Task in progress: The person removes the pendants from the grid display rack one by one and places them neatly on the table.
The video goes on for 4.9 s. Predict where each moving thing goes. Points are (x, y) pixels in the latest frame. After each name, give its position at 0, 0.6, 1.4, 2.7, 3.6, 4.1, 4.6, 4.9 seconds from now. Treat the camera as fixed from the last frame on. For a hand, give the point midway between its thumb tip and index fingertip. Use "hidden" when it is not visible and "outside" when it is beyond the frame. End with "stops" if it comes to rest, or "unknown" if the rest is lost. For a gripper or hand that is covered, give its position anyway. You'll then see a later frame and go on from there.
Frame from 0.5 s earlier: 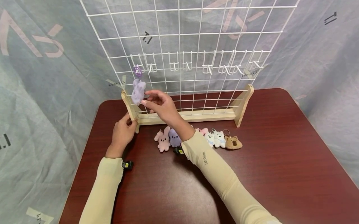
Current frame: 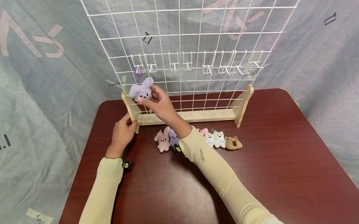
purple plush bunny pendant: (142, 92) (147, 98) (152, 100) (149, 116) (145, 133) (146, 139) (147, 142) (148, 142)
right hand: (141, 93) (145, 93) (145, 96) (144, 112) (141, 128) (142, 133) (143, 139) (146, 139)

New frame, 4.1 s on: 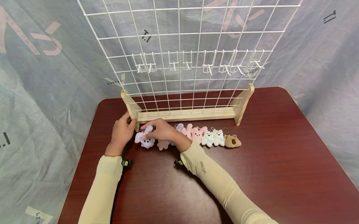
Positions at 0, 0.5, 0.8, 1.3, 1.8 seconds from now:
right hand: (142, 133) (143, 138) (145, 139) (147, 137) (152, 125)

